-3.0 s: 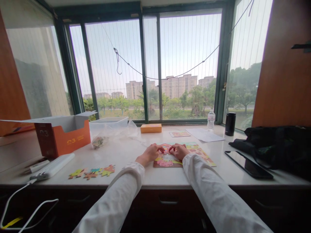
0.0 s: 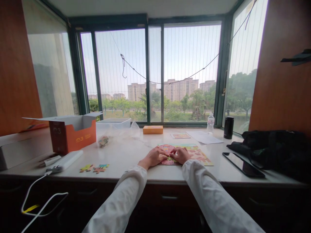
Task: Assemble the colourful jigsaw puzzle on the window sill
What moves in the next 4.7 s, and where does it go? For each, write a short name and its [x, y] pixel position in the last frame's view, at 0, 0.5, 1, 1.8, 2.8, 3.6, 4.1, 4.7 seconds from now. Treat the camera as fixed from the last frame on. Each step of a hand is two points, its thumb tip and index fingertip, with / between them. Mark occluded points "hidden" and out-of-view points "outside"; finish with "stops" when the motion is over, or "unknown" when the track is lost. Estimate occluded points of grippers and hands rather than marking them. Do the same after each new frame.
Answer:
teal and brown puzzle piece: [101, 168] [101, 168] [101, 168] hidden [104, 166] [177, 148] [178, 154] [178, 155]
left hand: [167, 158]/[169, 157] [163, 156]/[169, 154] [158, 156]/[169, 154] [116, 158]/[124, 151] [99, 170]/[107, 163] [170, 154]/[175, 149] [173, 158]/[178, 156] [172, 159]/[177, 158]
right hand: [170, 154]/[171, 155] [174, 151]/[171, 151] [175, 152]/[171, 155] [177, 151]/[173, 155] [117, 167]/[114, 167] [184, 148]/[183, 149] [182, 154]/[181, 154] [182, 155]/[181, 155]

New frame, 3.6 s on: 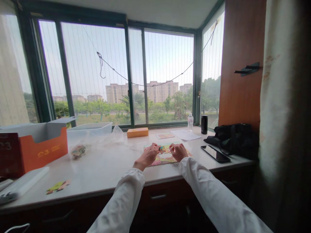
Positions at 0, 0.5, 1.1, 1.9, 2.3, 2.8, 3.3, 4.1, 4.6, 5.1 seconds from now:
teal and brown puzzle piece: [163, 149] [164, 155] [164, 155] [163, 156] [163, 154] [164, 155] [163, 157] [164, 158] hidden hidden
left hand: [157, 155]/[161, 150] [160, 160]/[165, 157] [159, 161]/[163, 159] [156, 159]/[163, 154] [154, 157]/[162, 153] [155, 159]/[162, 156] [155, 157]/[162, 153] [118, 162]/[126, 156] [48, 199]/[58, 188] [43, 204]/[54, 188]
right hand: [169, 148]/[168, 149] [168, 154]/[167, 154] [168, 155]/[167, 155] [170, 156]/[166, 158] [172, 153]/[166, 152] [172, 155]/[166, 156] [172, 155]/[166, 156] [174, 155]/[168, 157] [145, 165]/[140, 168] [65, 197]/[73, 185]

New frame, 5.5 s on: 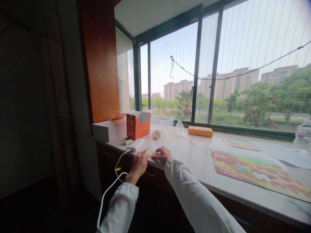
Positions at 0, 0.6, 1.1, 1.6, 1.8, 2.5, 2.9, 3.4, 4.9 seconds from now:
yellow-green puzzle piece: [150, 154] [159, 153] [207, 153] [256, 165] [258, 167] [262, 171] [261, 171] [263, 172] hidden
left hand: [148, 156]/[149, 149] [157, 157]/[157, 149] [203, 157]/[203, 151] [252, 166]/[254, 164] [253, 168]/[255, 165] [256, 177]/[259, 173] [255, 173]/[258, 173] [254, 170]/[258, 173] [206, 146]/[210, 143]
right hand: [151, 157]/[155, 154] [160, 157]/[164, 153] [211, 155]/[210, 150] [262, 169]/[257, 165] [264, 171]/[258, 166] [268, 170]/[266, 170] [267, 170]/[264, 170] [273, 166]/[267, 165] [302, 164]/[295, 166]

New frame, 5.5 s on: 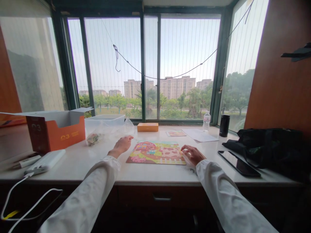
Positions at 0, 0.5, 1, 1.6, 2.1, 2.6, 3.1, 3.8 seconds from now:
colourful jigsaw puzzle board: [156, 153] [156, 153] [153, 152] [147, 148] stops
teal and brown puzzle piece: [152, 153] [152, 153] [149, 151] [142, 149] stops
left hand: [130, 140]/[133, 139] [135, 150]/[138, 149] [134, 147]/[135, 149] [130, 146]/[130, 147] [136, 145]/[136, 141] [141, 151]/[141, 146] [141, 151]/[141, 147] [128, 144]/[127, 147]
right hand: [184, 150]/[181, 152] [181, 152]/[180, 155] [178, 152]/[177, 157] [165, 137]/[166, 140] [160, 144]/[161, 140] [156, 149]/[156, 146] [156, 149]/[157, 145] [165, 143]/[166, 145]

